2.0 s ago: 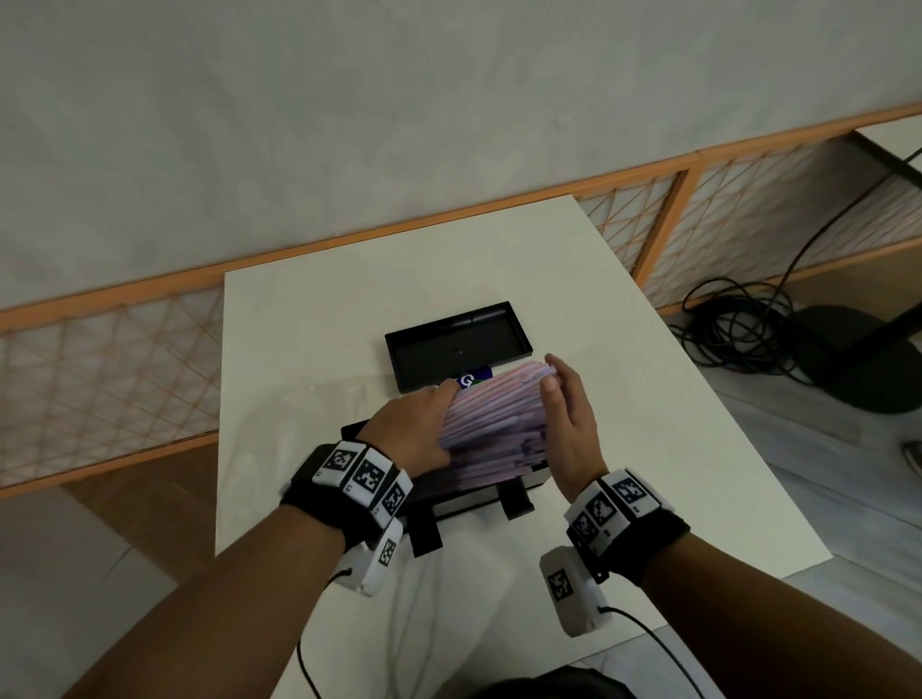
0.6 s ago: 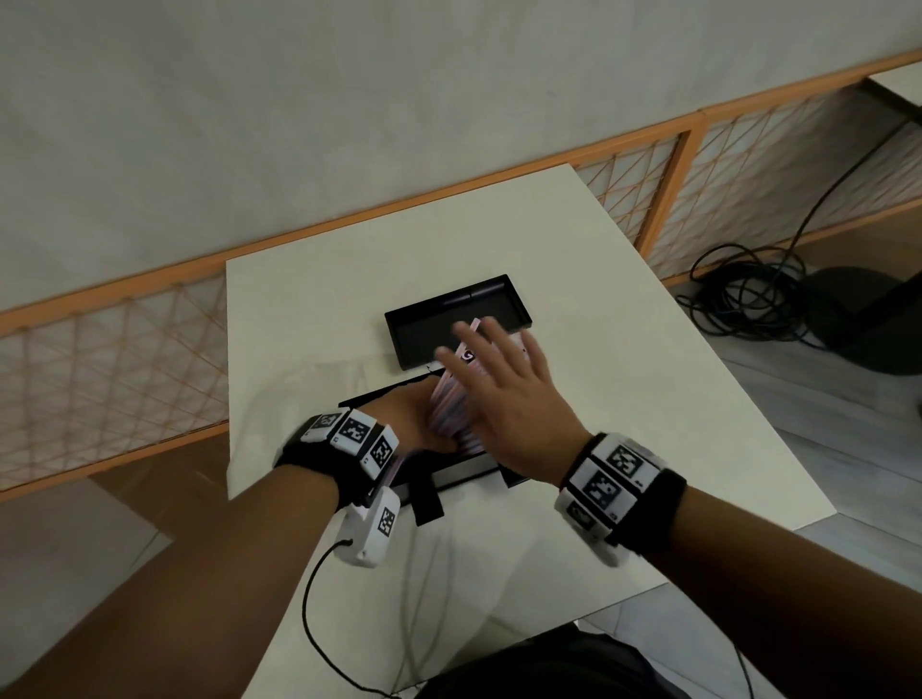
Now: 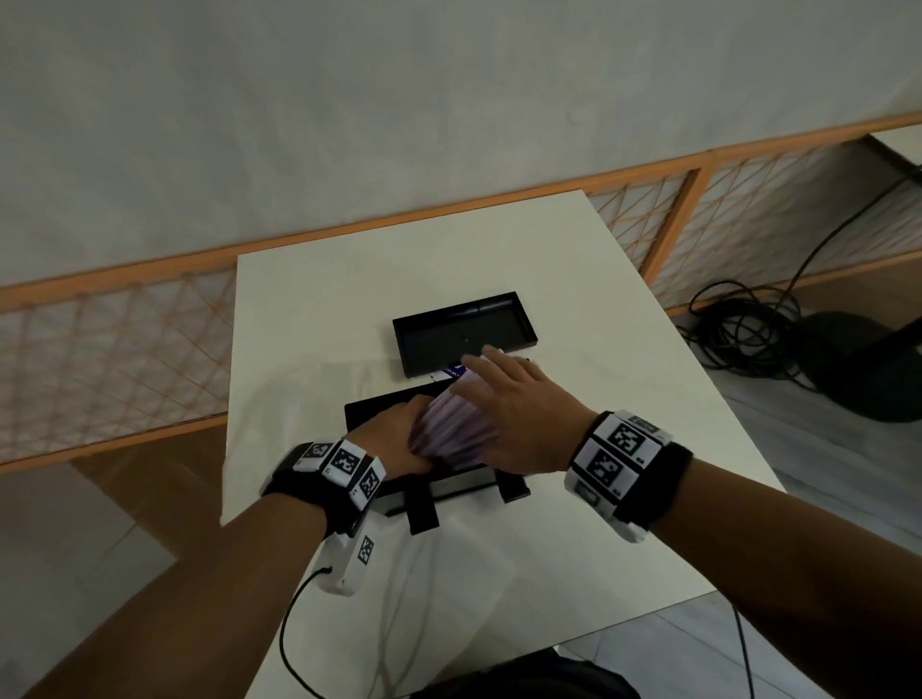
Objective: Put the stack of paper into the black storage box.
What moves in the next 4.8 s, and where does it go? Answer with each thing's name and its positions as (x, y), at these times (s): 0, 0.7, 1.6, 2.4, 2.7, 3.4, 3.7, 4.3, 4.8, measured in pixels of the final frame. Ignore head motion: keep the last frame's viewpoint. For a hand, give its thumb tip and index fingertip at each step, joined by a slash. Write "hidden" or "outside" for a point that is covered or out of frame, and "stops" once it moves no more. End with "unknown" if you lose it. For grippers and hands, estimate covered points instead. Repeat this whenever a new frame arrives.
bundle of pink and purple paper straws: (457, 424) (459, 432) (458, 422) (446, 425) (449, 426) (458, 418) (471, 419) (470, 433) (477, 436)
left hand: (442, 470)/(439, 408) (426, 475)/(432, 407) (422, 472)/(431, 394) (412, 469)/(413, 412) (407, 459)/(410, 405) (432, 454)/(422, 392) (446, 468)/(424, 395) (447, 455)/(431, 396) (450, 458)/(434, 398)
right hand: (472, 446)/(450, 384) (507, 429)/(457, 384) (514, 411)/(477, 385) (493, 439)/(468, 379) (486, 448)/(460, 372) (486, 451)/(467, 390) (508, 388)/(511, 325) (485, 413)/(515, 377) (506, 381)/(518, 405)

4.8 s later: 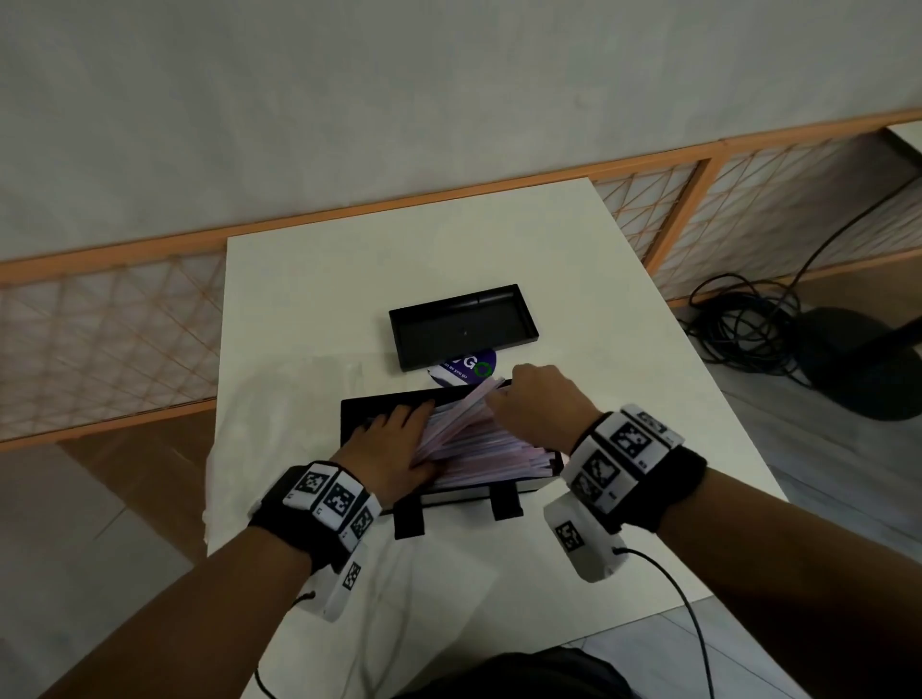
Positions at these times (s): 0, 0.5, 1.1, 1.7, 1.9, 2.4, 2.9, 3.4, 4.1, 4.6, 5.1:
bundle of pink and purple paper straws: (475, 440) (482, 435) (447, 443) (466, 408) (472, 395) (466, 395) (459, 396) (467, 399) stops
black storage box with two latches: (451, 454) (451, 454) (448, 454) (467, 425) (474, 422) (465, 426) stops
left hand: (447, 461)/(431, 397) (462, 476)/(457, 396) (425, 478)/(421, 415) (435, 445)/(437, 380) (439, 429)/(443, 375) (438, 422)/(439, 377) (434, 420)/(438, 374) (424, 416)/(437, 369) (432, 412)/(433, 375) (453, 445)/(440, 371) (446, 443)/(440, 362)
right hand: (508, 385)/(520, 411) (524, 374)/(514, 380) (493, 469)/(466, 396) (514, 402)/(486, 367) (512, 395)/(491, 358) (497, 424)/(478, 354) (481, 439)/(462, 358) (514, 421)/(480, 348) (514, 432)/(498, 377) (514, 425)/(488, 374) (504, 406)/(486, 362)

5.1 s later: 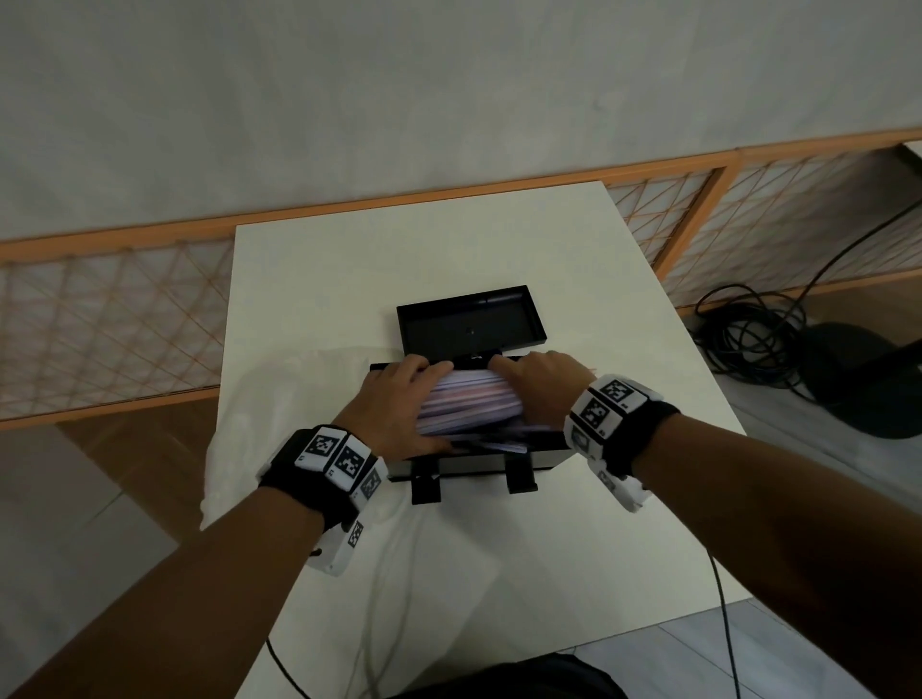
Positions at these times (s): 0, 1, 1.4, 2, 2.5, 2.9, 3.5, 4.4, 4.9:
bundle of pink and purple paper straws: (470, 404) (448, 400) (476, 394) (468, 403) (456, 407) (458, 407) (464, 412) stops
left hand: (452, 443)/(449, 361) (390, 386)/(405, 370) (397, 391)/(394, 360) (406, 383)/(413, 378) (418, 409)/(420, 390) (427, 423)/(429, 372) (437, 425)/(421, 381) (430, 430)/(423, 385) (423, 432)/(425, 378)
right hand: (511, 408)/(494, 363) (462, 451)/(431, 396) (412, 452)/(404, 444) (523, 423)/(521, 410) (467, 420)/(474, 364) (487, 423)/(481, 372) (499, 428)/(498, 364) (518, 426)/(504, 371) (505, 439)/(485, 368)

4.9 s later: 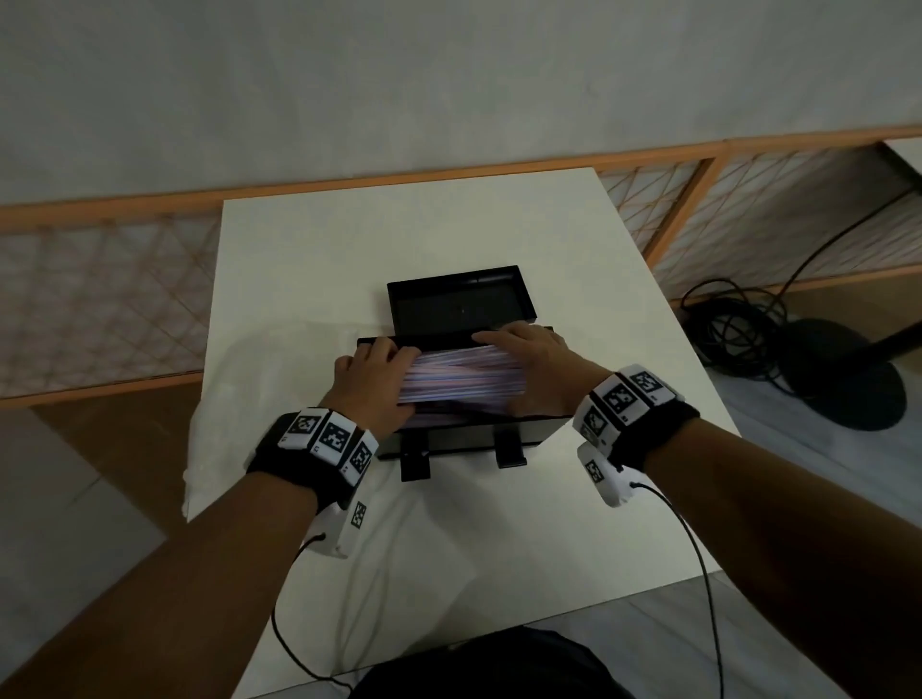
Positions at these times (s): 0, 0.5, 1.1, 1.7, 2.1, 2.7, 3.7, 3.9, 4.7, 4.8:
bundle of pink and purple paper straws: (458, 379) (479, 377) (478, 372) (473, 376) (476, 372) (473, 374) (458, 370) (460, 375) stops
left hand: (412, 401)/(415, 347) (425, 396)/(436, 342) (428, 399)/(443, 349) (429, 396)/(438, 359) (428, 388)/(434, 337) (431, 391)/(431, 348) (429, 407)/(429, 349) (428, 407)/(423, 360) (403, 393)/(411, 381) (415, 383)/(411, 364)
right hand: (494, 407)/(475, 337) (583, 370)/(595, 341) (559, 330)/(536, 314) (540, 331)/(526, 329) (538, 327)/(531, 323) (623, 257)/(624, 255) (498, 387)/(477, 329) (504, 396)/(488, 339) (518, 380)/(488, 348) (522, 361)/(504, 330)

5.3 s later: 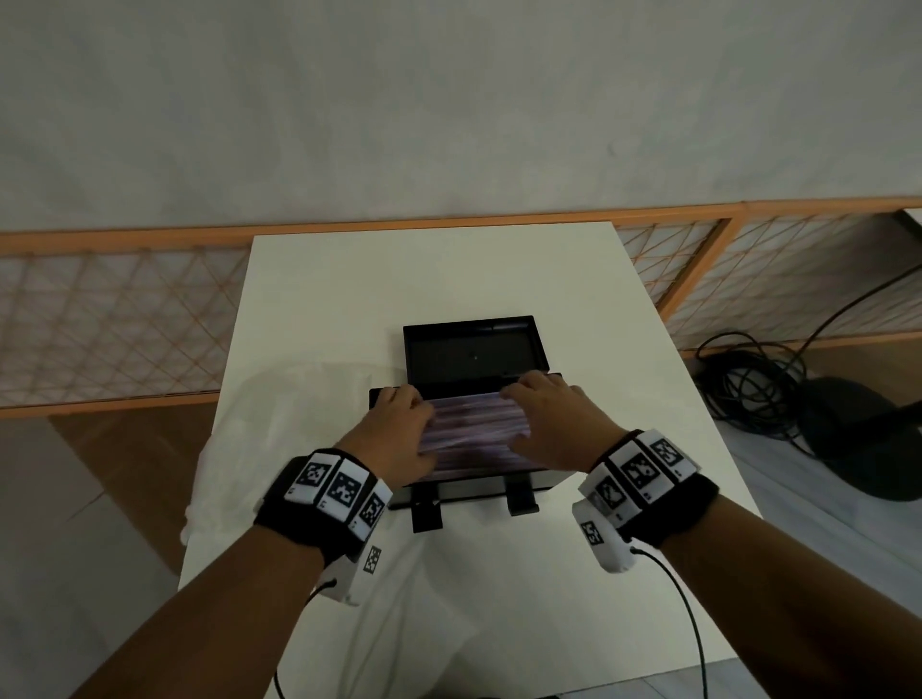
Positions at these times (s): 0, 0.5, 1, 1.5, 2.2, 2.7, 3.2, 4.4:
left hand: (435, 460)/(431, 422) (434, 469)/(432, 418) (424, 448)/(435, 392) (438, 457)/(439, 380) (394, 430)/(403, 430) (434, 464)/(435, 409) (432, 470)/(433, 406) (426, 443)/(430, 412)
right hand: (510, 438)/(501, 394) (504, 456)/(499, 409) (513, 444)/(505, 398) (507, 445)/(496, 372) (547, 429)/(527, 416) (509, 450)/(500, 392) (505, 452)/(501, 404) (517, 440)/(496, 395)

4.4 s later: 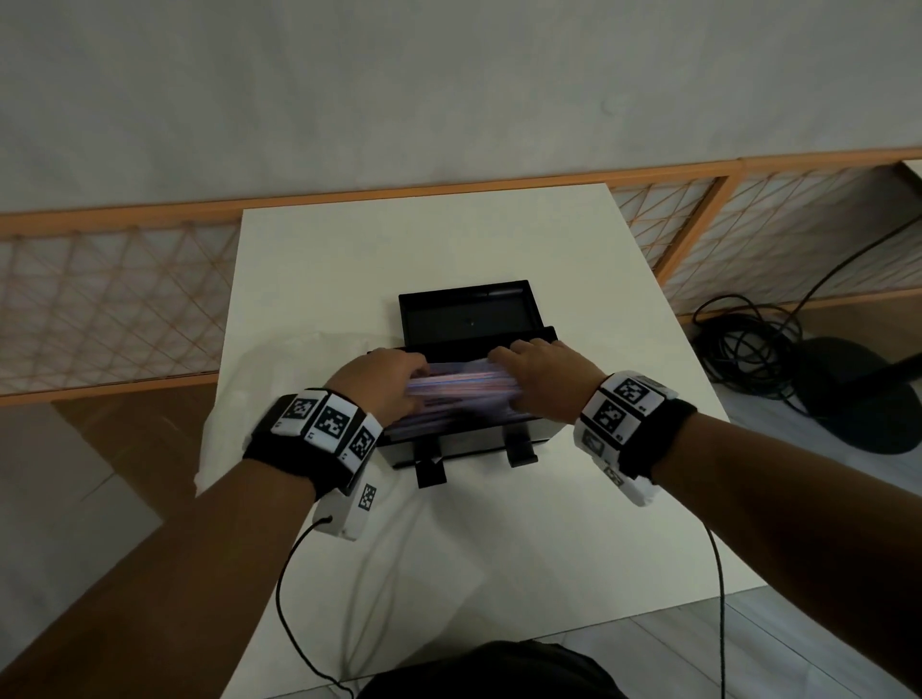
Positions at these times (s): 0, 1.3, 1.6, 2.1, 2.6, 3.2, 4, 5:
left hand: (425, 403)/(428, 373) (379, 357)/(391, 353) (410, 385)/(431, 365) (422, 386)/(424, 374) (428, 399)/(441, 362) (424, 405)/(437, 372) (427, 404)/(433, 376) (400, 463)/(379, 344)
right hand: (514, 397)/(493, 355) (498, 372)/(503, 351) (521, 366)/(526, 360) (521, 352)/(518, 350) (526, 377)/(519, 355) (502, 391)/(488, 358) (504, 380)/(496, 359) (555, 436)/(550, 322)

